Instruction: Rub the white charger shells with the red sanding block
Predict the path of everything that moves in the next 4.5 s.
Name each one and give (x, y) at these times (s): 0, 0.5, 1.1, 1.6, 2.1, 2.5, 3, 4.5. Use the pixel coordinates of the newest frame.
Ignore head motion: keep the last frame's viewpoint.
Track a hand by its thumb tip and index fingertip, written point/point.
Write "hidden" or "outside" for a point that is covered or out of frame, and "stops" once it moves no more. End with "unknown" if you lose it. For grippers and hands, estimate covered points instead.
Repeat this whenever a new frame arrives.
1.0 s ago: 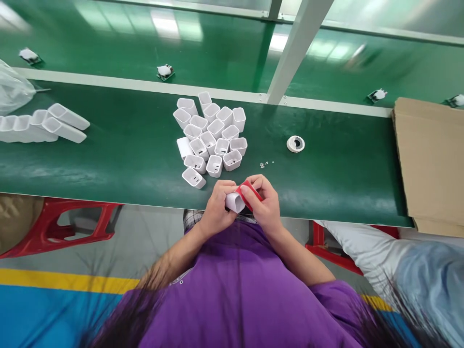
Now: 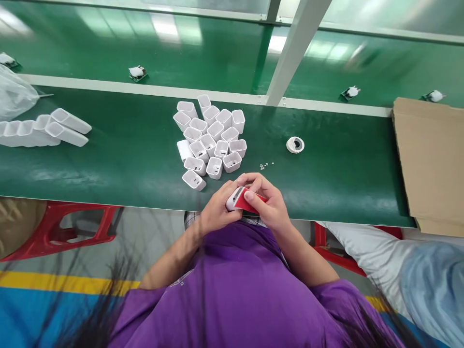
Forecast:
red sanding block: (250, 201) (251, 201) (235, 192) (255, 196) (253, 199) (251, 199) (252, 199) (254, 190)
white charger shell: (236, 199) (232, 200) (222, 207) (213, 204) (93, 133) (67, 126) (69, 132) (69, 132)
white charger shell: (182, 122) (182, 122) (182, 122) (182, 122) (182, 122) (182, 122) (181, 124) (245, 195)
left hand: (236, 207)/(248, 195) (241, 209)/(237, 166) (224, 209)/(235, 165) (205, 205)/(238, 185) (106, 134)/(90, 121) (90, 122)/(62, 105) (184, 132)/(181, 114) (249, 206)/(245, 190)
right hand: (243, 194)/(249, 200) (243, 190)/(251, 195) (230, 184)/(239, 192) (251, 188)/(257, 194) (245, 189)/(252, 196) (244, 188)/(251, 196) (245, 190)/(251, 198) (239, 178)/(250, 180)

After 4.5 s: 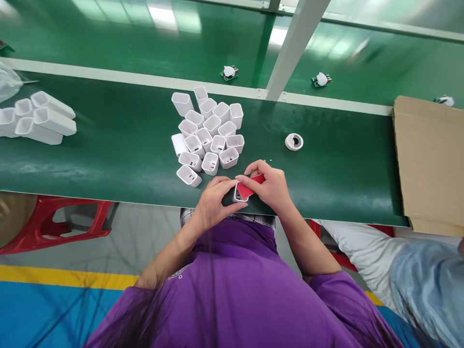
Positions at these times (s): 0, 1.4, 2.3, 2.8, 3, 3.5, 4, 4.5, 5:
red sanding block: (250, 187) (257, 170) (252, 178) (253, 178) (242, 198) (244, 187) (253, 182) (249, 209) (262, 207)
white charger shell: (241, 192) (241, 196) (241, 196) (242, 196) (239, 198) (242, 198) (242, 198) (232, 200) (241, 203)
left hand: (245, 203)/(242, 187) (244, 203)/(241, 187) (245, 203)/(240, 188) (246, 205)/(242, 187) (245, 202)/(242, 191) (246, 204)/(240, 189) (246, 206)/(240, 188) (239, 199)/(233, 191) (254, 212)/(252, 194)
right hand: (235, 175)/(247, 177) (234, 166)/(248, 172) (231, 171)/(246, 178) (238, 170)/(254, 179) (226, 187)/(242, 192) (233, 176)/(251, 180) (237, 172)/(255, 177) (231, 214)/(242, 210) (247, 207)/(250, 206)

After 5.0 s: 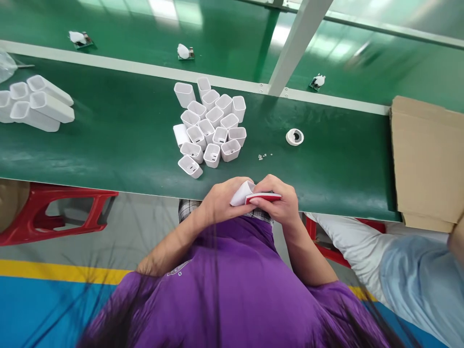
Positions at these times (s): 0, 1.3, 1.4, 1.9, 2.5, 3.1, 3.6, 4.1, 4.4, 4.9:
red sanding block: (262, 197) (256, 190) (254, 190) (254, 198) (251, 194) (256, 185) (242, 191) (243, 192) (245, 182) (246, 182)
white charger shell: (241, 194) (240, 195) (239, 194) (234, 193) (232, 198) (230, 180) (227, 179) (229, 186) (224, 188) (227, 194)
left hand: (254, 204)/(252, 187) (248, 195)/(248, 189) (248, 195)/(248, 188) (248, 206)/(242, 193) (249, 206)/(242, 199) (241, 191)/(235, 173) (240, 186)/(233, 168) (237, 196)/(235, 180) (229, 200)/(229, 187) (229, 207)/(230, 192)
right hand: (248, 197)/(251, 197) (242, 178)/(254, 195) (241, 181)/(254, 196) (246, 195)/(251, 202) (239, 189)/(247, 197) (246, 181)/(251, 191) (230, 186)/(238, 191) (230, 189)/(243, 194) (236, 173)/(247, 184) (236, 170)/(246, 182)

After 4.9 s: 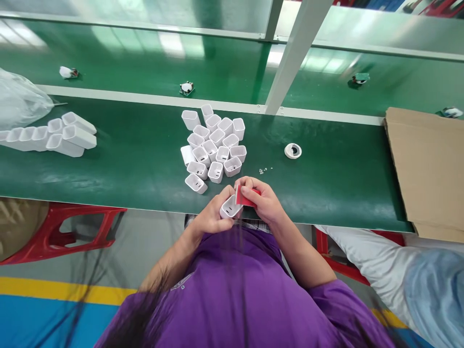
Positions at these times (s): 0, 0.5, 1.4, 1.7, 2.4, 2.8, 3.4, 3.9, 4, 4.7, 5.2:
red sanding block: (248, 196) (267, 193) (259, 199) (257, 199) (261, 190) (258, 205) (269, 193) (254, 192) (252, 190) (250, 188) (262, 184)
white charger shell: (231, 208) (214, 197) (80, 128) (86, 136) stops
white charger shell: (196, 184) (196, 184) (196, 184) (196, 184) (235, 198) (245, 198) (246, 196) (247, 201) stops
left hand: (233, 220)/(233, 205) (209, 194)/(232, 192) (88, 131)/(67, 117) (111, 157)/(106, 135) (240, 208)/(238, 188) (248, 205)/(247, 190) (249, 205)/(247, 190) (250, 208)/(247, 192) (250, 208)/(245, 197) (250, 208)/(247, 197) (250, 208)/(247, 193)
right hand: (237, 186)/(248, 196) (260, 183)/(266, 194) (250, 193)/(255, 200) (249, 192)/(254, 201) (258, 187)/(257, 186) (249, 203)/(251, 191) (254, 188)/(255, 182) (239, 192)/(247, 191) (235, 190)/(245, 190) (238, 184)/(249, 186) (239, 182)/(253, 185)

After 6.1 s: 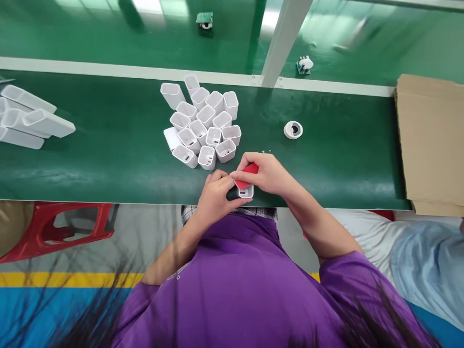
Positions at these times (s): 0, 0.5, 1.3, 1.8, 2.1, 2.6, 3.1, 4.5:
red sanding block: (246, 176) (256, 175) (276, 172) (257, 187) (249, 193) (239, 191) (243, 194) (256, 194)
white charger shell: (245, 189) (247, 191) (245, 190) (228, 181) (227, 185) (228, 193) (231, 195) (243, 185)
left hand: (248, 197)/(239, 190) (249, 197)/(244, 184) (248, 198)/(249, 179) (236, 185)/(232, 171) (219, 176)/(228, 172) (217, 171)/(234, 171) (220, 174)/(235, 172) (234, 179)/(251, 175)
right hand: (230, 174)/(245, 176) (235, 171)/(248, 174) (259, 160)/(269, 166) (245, 183)/(243, 171) (237, 190)/(237, 187) (223, 190)/(230, 189) (227, 195)/(236, 195) (242, 186)/(242, 191)

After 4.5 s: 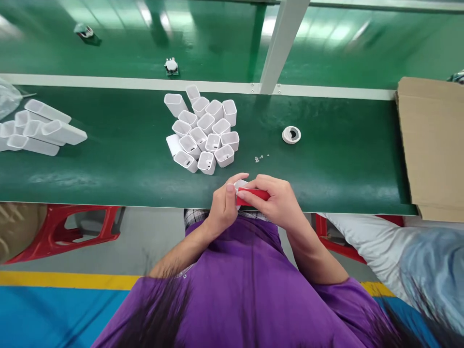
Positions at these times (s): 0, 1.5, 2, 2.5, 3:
red sanding block: (252, 197) (252, 200) (253, 202) (252, 198) (255, 186)
white charger shell: (241, 189) (237, 193) (237, 194) (237, 191) (226, 193)
left hand: (231, 182)/(249, 178) (225, 179)/(246, 175) (228, 175)/(249, 178) (224, 175)/(244, 172) (219, 163)/(247, 163)
right hand: (238, 190)/(239, 194) (239, 197)/(238, 200) (238, 197)/(234, 199) (235, 190)/(232, 193) (240, 178)/(236, 174)

